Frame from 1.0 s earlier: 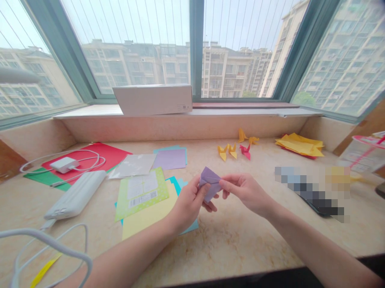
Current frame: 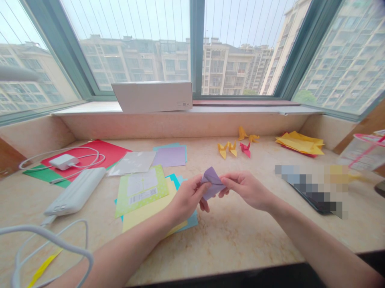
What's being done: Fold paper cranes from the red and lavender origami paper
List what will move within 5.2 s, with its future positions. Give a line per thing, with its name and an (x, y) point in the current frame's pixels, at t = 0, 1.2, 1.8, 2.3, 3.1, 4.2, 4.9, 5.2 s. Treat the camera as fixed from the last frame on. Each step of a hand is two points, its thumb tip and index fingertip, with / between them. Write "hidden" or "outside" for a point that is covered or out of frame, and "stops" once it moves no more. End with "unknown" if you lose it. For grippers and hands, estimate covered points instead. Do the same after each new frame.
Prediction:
partly folded lavender origami paper: (212, 182) (211, 184) (211, 185) (210, 185) (213, 199) (212, 189) (211, 185) (211, 179)
left hand: (212, 182)/(213, 188) (210, 181)/(206, 190) (210, 182)/(206, 190) (211, 182)/(205, 190) (216, 197)/(208, 205) (216, 186)/(214, 191) stops
right hand: (221, 180)/(214, 187) (220, 195)/(212, 194) (217, 195)/(208, 191) (213, 193)/(207, 190) (211, 190)/(217, 194) (215, 177)/(217, 185) (214, 179)/(213, 180) (214, 177)/(214, 179)

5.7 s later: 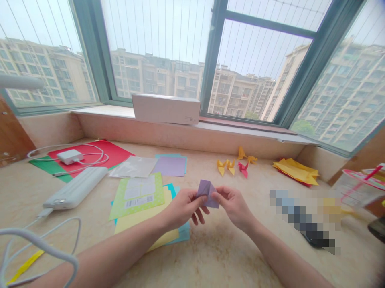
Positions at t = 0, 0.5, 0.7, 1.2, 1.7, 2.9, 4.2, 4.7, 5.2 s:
partly folded lavender origami paper: (208, 194) (208, 195) (209, 192) (209, 190) (207, 191) (204, 203) (205, 204) (213, 198) (210, 198)
left hand: (212, 199)/(211, 207) (212, 200)/(209, 209) (211, 198)/(207, 198) (205, 186)/(204, 195) (205, 188)/(205, 191) (199, 210)/(200, 213) (199, 195)/(200, 201) (205, 208)/(210, 196) (202, 198)/(207, 198)
right hand: (212, 195)/(209, 197) (213, 196)/(210, 185) (219, 186)/(214, 182) (218, 190)/(213, 182) (215, 198)/(212, 196) (208, 209)/(208, 212) (210, 203)/(208, 191) (216, 194)/(213, 185) (207, 198)/(211, 180)

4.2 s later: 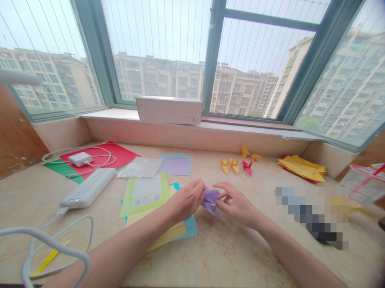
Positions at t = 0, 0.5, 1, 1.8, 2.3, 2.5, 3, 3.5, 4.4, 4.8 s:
partly folded lavender origami paper: (210, 201) (218, 194) (215, 195) (221, 196) (222, 197) (221, 196) (220, 197) (216, 198) stops
left hand: (204, 193)/(205, 198) (211, 204)/(215, 193) (207, 195)/(212, 195) (212, 200)/(219, 201) (218, 211)/(225, 203) (209, 198)/(219, 187) (210, 195)/(216, 194) (209, 191)/(210, 190) (207, 182)/(216, 191) (216, 191)/(215, 187)
right hand: (215, 200)/(212, 188) (220, 191)/(217, 182) (212, 195)/(215, 177) (215, 193)/(219, 180) (217, 197)/(219, 183) (217, 196)/(219, 184) (220, 188)/(220, 183) (220, 194)/(217, 190) (221, 193)/(214, 185) (221, 196)/(214, 187)

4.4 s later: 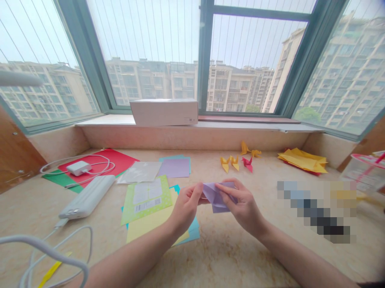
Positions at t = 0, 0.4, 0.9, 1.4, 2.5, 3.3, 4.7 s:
partly folded lavender origami paper: (217, 197) (216, 200) (217, 197) (219, 198) (220, 195) (225, 198) (223, 210)
left hand: (206, 184)/(217, 192) (215, 193)/(215, 187) (211, 188)/(213, 188) (210, 187)/(212, 185) (206, 182)/(210, 183) (212, 194)/(215, 195) (221, 213)/(220, 217)
right hand: (222, 194)/(214, 186) (222, 196)/(214, 189) (223, 191)/(222, 179) (222, 189)/(222, 185) (225, 188)/(225, 183) (226, 191)/(228, 183) unknown

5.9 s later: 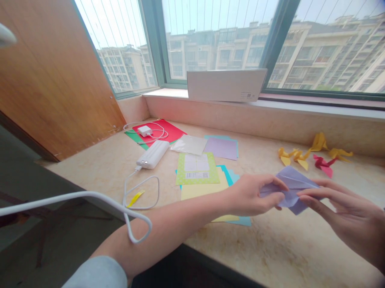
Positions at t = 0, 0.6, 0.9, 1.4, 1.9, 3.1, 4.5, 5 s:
partly folded lavender origami paper: (292, 189) (297, 182) (302, 180) (295, 177) (283, 195) (283, 185) (291, 180) (296, 184)
left hand: (288, 200)/(293, 195) (296, 208)/(295, 205) (294, 199)/(294, 200) (287, 186)/(282, 193) (293, 198)/(281, 175) (288, 188)/(286, 190) (286, 196)/(281, 194) (283, 193)/(279, 199)
right hand: (302, 203)/(300, 198) (307, 199)/(306, 194) (310, 196)/(309, 194) (305, 189)/(300, 189) (299, 204)/(294, 205) (299, 189)/(303, 177) (309, 185)/(311, 186) (301, 195)/(292, 193)

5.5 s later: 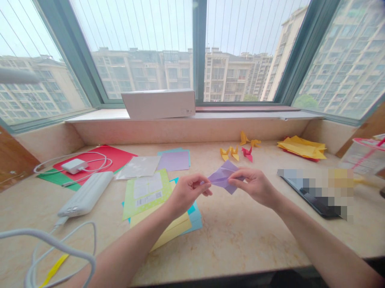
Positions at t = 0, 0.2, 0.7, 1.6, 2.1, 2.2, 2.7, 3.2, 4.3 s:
partly folded lavender origami paper: (226, 177) (226, 177) (224, 178) (212, 179) (213, 183) (212, 183) (210, 185) (217, 187) (219, 190)
left hand: (212, 184)/(211, 187) (213, 185)/(210, 188) (212, 182)/(205, 180) (213, 181)/(216, 177) (210, 175)/(216, 178) (208, 174)/(214, 179) (205, 171)/(204, 176) (211, 182)/(209, 184) (219, 197)/(219, 191)
right hand: (229, 181)/(228, 183) (229, 182)/(229, 184) (226, 184)/(227, 182) (218, 186)/(218, 183) (218, 183)/(216, 180) (218, 184)/(215, 181) (218, 185)/(217, 180) (220, 187)/(216, 179) (222, 184)/(216, 177)

